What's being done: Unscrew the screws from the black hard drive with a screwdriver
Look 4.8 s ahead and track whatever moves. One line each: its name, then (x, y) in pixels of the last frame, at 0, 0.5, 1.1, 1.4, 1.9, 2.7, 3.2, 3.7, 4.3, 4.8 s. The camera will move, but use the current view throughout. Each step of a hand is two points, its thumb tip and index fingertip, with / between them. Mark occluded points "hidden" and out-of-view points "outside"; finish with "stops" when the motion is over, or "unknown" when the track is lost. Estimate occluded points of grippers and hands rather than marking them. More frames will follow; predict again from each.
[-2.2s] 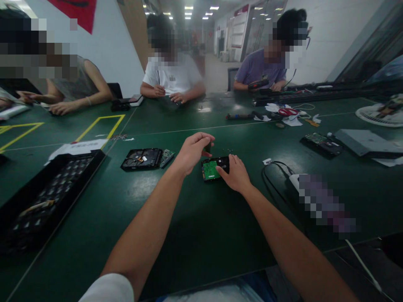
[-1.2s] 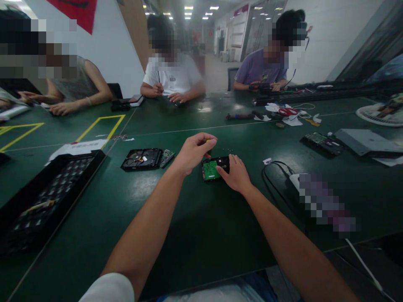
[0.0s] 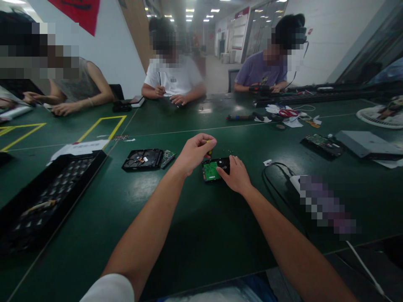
left hand: (217, 141)/(216, 142) (215, 139)/(216, 143) (212, 138)/(212, 141) (210, 136)/(213, 141) (217, 140)/(215, 143) (212, 138)/(214, 138) stops

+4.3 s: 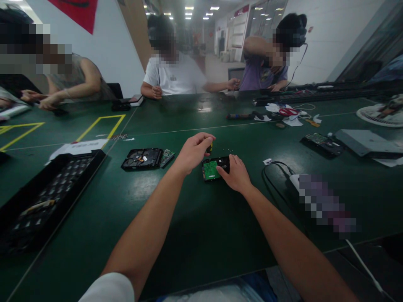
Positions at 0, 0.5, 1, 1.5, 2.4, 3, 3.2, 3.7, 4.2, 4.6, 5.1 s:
left hand: (213, 138)/(217, 140) (212, 138)/(216, 140) (210, 137)/(215, 136) (212, 139)/(218, 140) (215, 137)/(212, 140) (215, 137)/(217, 139) (215, 137)/(215, 138) (209, 134)/(213, 138) (203, 130)/(209, 135) (213, 134)/(215, 138) (210, 136)/(214, 137)

